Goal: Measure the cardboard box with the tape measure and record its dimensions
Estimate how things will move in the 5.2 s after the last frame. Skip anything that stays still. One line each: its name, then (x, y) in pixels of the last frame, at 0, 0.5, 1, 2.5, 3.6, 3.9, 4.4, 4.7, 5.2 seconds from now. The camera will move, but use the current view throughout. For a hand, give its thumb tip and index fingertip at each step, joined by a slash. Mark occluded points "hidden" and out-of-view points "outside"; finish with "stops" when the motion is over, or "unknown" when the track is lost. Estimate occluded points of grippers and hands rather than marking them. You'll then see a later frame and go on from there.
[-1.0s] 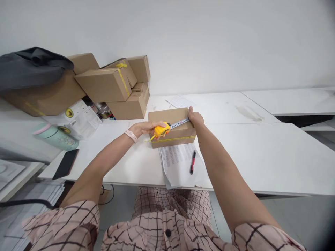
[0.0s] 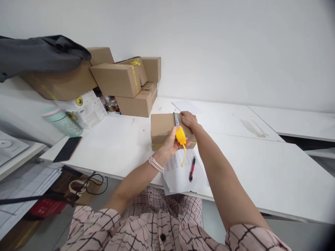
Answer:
yellow tape measure: (181, 136) (186, 146) (186, 151) (173, 158) (174, 167) (169, 173) (170, 179) (170, 178) (167, 177)
cardboard box with yellow tape stripe: (172, 131) (172, 131) (172, 131) (175, 126) (174, 124) (174, 124) (173, 133) (174, 130) (174, 130)
left hand: (180, 125)/(183, 133) (190, 137)/(187, 142) (192, 143)/(187, 147) (177, 157)/(175, 151) (177, 170)/(174, 157) (172, 178)/(170, 163) (172, 190)/(170, 170) (173, 190)/(171, 169) (172, 187)/(167, 168)
right hand: (184, 117)/(180, 113) (181, 116)/(175, 113) (182, 116)/(176, 112) (186, 105)/(188, 114) (183, 104)/(189, 112) (185, 105)/(188, 112) (188, 131)/(187, 132) (197, 123)/(189, 128) (174, 153)/(177, 161)

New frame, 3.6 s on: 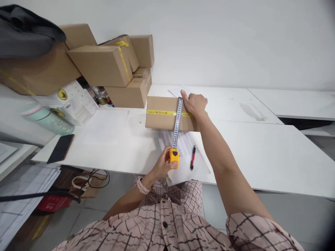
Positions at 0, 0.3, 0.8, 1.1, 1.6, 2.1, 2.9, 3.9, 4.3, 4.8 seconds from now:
yellow tape measure: (174, 158) (170, 164) (171, 169) (171, 170) (168, 169) (159, 122) (160, 112) stops
cardboard box with yellow tape stripe: (172, 114) (171, 114) (171, 124) (173, 120) stops
red and black pen: (193, 158) (193, 158) (193, 158) (193, 158) (194, 159) (194, 160) (205, 157) (183, 157) stops
left hand: (178, 162)/(174, 149) (174, 171)/(171, 155) (174, 181)/(171, 161) (175, 181)/(172, 161) (174, 178)/(168, 160) (165, 133)/(158, 110) (182, 189)/(182, 176) (173, 182)/(174, 172) stops
right hand: (181, 90)/(187, 100) (183, 91)/(187, 99) (188, 121)/(186, 122) (198, 112)/(189, 117) (174, 146)/(178, 153) (191, 147)/(196, 147) (196, 152)/(195, 153) (170, 156)/(173, 160) stops

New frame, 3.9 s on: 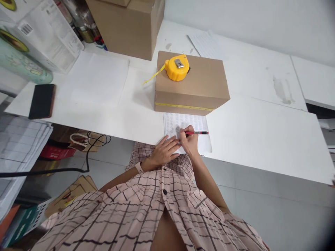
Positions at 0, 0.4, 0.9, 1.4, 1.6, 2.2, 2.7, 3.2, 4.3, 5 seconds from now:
red and black pen: (195, 132) (193, 133) (192, 133) (193, 133) (194, 132) (194, 132) (196, 132) (197, 131) (206, 135) (200, 134)
left hand: (179, 155)/(181, 145) (180, 155)/(181, 145) (180, 155)/(181, 145) (179, 155)/(181, 145) (179, 155)/(181, 145) (179, 155)/(181, 144) (179, 155)/(181, 144) (180, 154)/(181, 145) (179, 155)/(181, 145) (182, 78)/(181, 50)
right hand: (181, 129)/(184, 134) (180, 130)/(182, 134) (180, 130)/(182, 134) (180, 129)/(183, 134) (180, 130)/(183, 134) (181, 130)/(183, 134) (182, 129)/(184, 134) (183, 129)/(185, 133) (192, 127)/(193, 131) (207, 133)/(204, 124)

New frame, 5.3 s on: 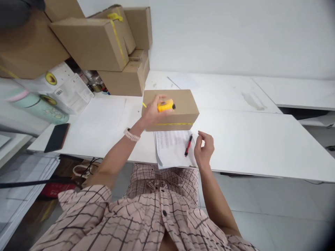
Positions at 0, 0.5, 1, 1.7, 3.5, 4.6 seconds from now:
yellow tape measure: (166, 106) (162, 114) (126, 101) (132, 96) (177, 140) (176, 141)
left hand: (172, 111)/(167, 97) (165, 115)/(164, 101) (128, 96)/(129, 97) (134, 90)/(134, 91) (179, 132)/(178, 134) (180, 134)/(177, 134)
right hand: (200, 134)/(196, 130) (194, 105)/(196, 114) unknown

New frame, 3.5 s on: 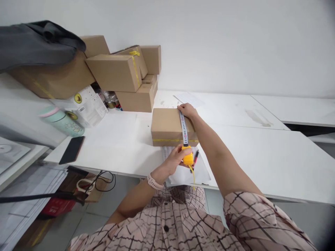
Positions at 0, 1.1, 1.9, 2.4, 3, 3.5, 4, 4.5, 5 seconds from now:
yellow tape measure: (187, 156) (186, 157) (151, 140) (143, 127) (177, 166) (184, 181) (186, 181) (146, 154) (150, 154)
left hand: (193, 149)/(190, 151) (194, 152)/(188, 151) (157, 142)/(153, 132) (145, 123)/(146, 120) (184, 163)/(181, 158) (189, 177)/(184, 169) (193, 182)/(188, 172) (150, 153)/(145, 142) (155, 155)/(149, 144)
right hand: (178, 107)/(179, 112) (178, 105)/(179, 113) (202, 108)/(198, 113) (200, 117)/(200, 115) (193, 111)/(188, 114) (188, 105)/(187, 114) (185, 106)/(187, 113) (187, 106)/(188, 113) (202, 116)/(202, 112)

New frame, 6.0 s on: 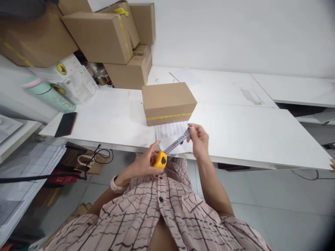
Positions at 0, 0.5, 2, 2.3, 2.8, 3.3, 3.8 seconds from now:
yellow tape measure: (160, 160) (156, 89) (159, 92) (159, 92) (157, 92) stops
red and black pen: (183, 140) (185, 136) (190, 142) (189, 142) (188, 142) (192, 140) (187, 129)
left hand: (162, 170)/(161, 142) (163, 100)/(156, 81) (162, 97)/(161, 88) (161, 98)/(161, 88) (164, 104)/(164, 93) (163, 153)/(163, 149) (165, 147)/(165, 145)
right hand: (190, 126)/(187, 126) (188, 124)/(188, 124) (184, 133)/(183, 133) (185, 133)/(184, 131) (184, 134)/(184, 135) (187, 133)/(185, 131) (173, 125)/(176, 127)

